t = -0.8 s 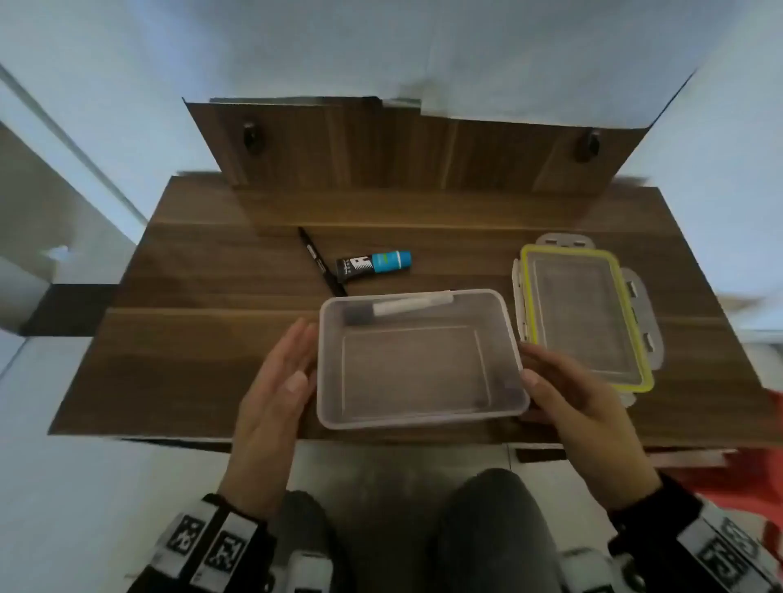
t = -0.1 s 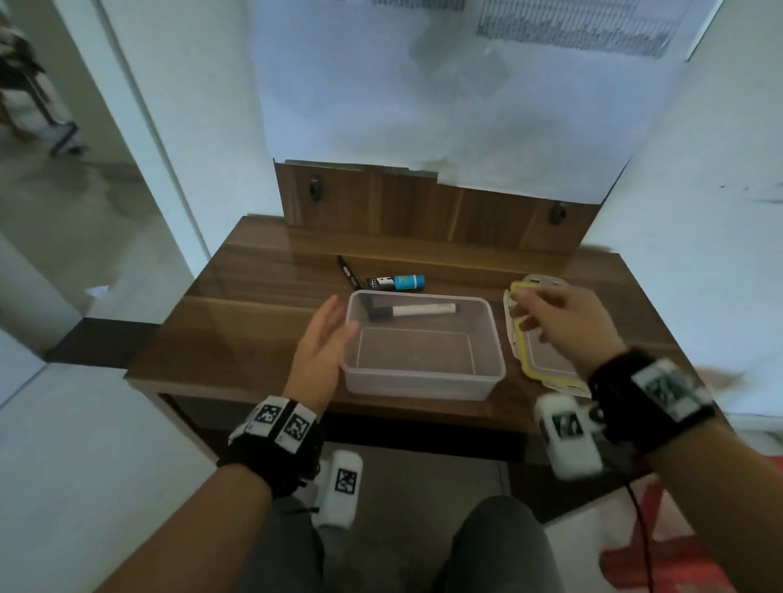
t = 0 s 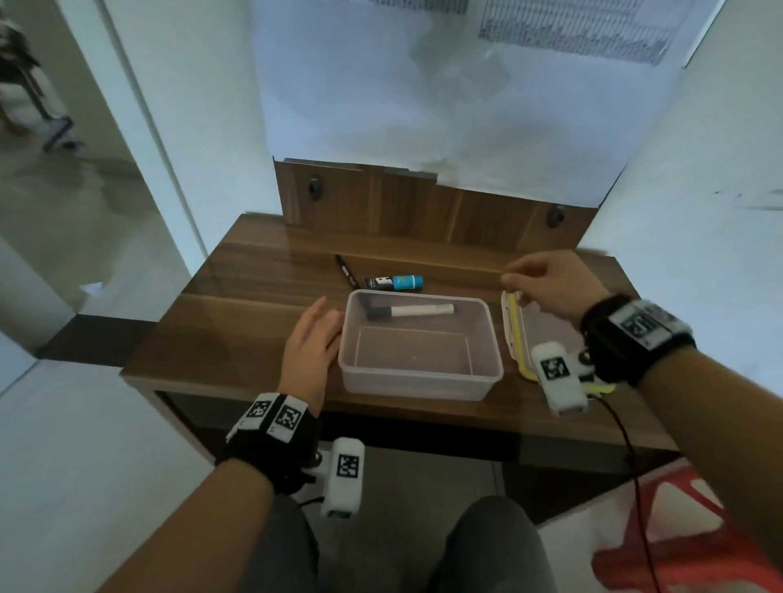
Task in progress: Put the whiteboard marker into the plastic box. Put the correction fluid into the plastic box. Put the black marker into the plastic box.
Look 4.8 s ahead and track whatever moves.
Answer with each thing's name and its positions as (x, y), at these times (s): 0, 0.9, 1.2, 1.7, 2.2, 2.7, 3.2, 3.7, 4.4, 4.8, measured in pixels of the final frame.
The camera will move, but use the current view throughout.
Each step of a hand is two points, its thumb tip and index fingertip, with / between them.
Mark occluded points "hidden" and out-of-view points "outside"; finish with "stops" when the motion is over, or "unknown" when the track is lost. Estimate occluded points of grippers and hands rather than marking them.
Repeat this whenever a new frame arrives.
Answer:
white whiteboard marker with black cap: (410, 311) (420, 270) (424, 304) (405, 335) (422, 320) stops
blue and black correction fluid: (395, 282) (395, 282) (395, 282) (395, 282) (395, 282) (392, 275) (413, 298) (413, 350) (433, 337) (433, 337)
left hand: (336, 312)/(327, 295) (348, 331)/(358, 303) (348, 329)/(359, 305) (347, 330)/(358, 304) (349, 331)/(358, 302) (343, 329)/(352, 303) (334, 309)/(339, 296) (349, 312)/(352, 298) (368, 272)/(374, 285) (371, 281)/(372, 291)
right hand: (501, 276)/(499, 279) (460, 278)/(458, 273) (468, 311)/(467, 310) (444, 341)/(445, 333) (450, 262)/(451, 256) (417, 289)/(412, 278) (443, 309)/(431, 299) (445, 358)/(432, 339) (495, 314)/(506, 298) (492, 316)/(510, 301)

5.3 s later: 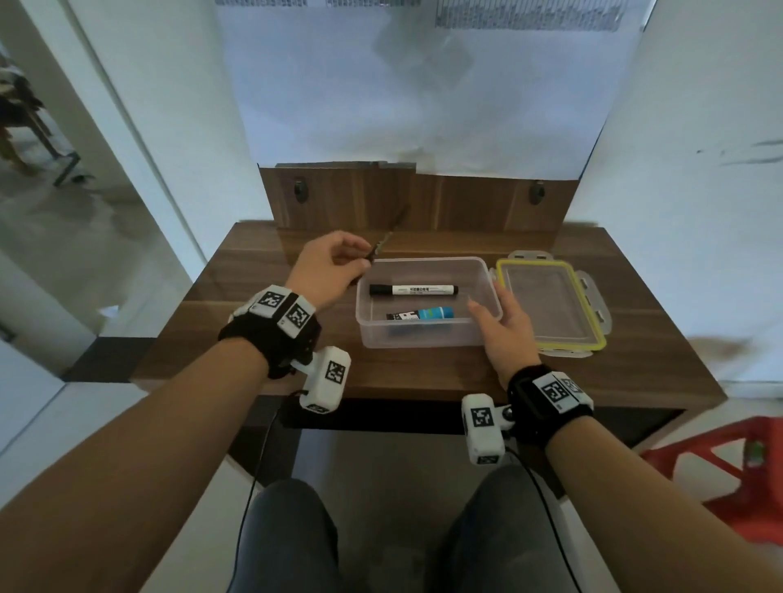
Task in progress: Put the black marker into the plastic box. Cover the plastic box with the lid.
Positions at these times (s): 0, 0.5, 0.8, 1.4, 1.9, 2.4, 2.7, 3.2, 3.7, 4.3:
thin black marker: (382, 241) (418, 307) stops
clear lid with yellow rim: (551, 303) (551, 303) (551, 303) (549, 302) (558, 165) (427, 270) (424, 285) (419, 289) stops
left hand: (368, 263)/(370, 249) (388, 290)/(407, 292) (377, 276)/(392, 263) (360, 272)/(345, 263) (336, 234)/(335, 219) (349, 264)/(351, 261) (350, 274)/(342, 264) (346, 282)/(342, 272) (349, 286)/(346, 276) (351, 292)/(352, 285)
right hand: (469, 300)/(487, 276) (468, 306)/(479, 278) (464, 302)/(481, 280) (540, 354)/(536, 336) (665, 137)/(648, 134) (492, 251)/(497, 240) (485, 274)/(490, 262) (480, 274)/(485, 262) (484, 277)/(489, 267) (484, 276)/(488, 269)

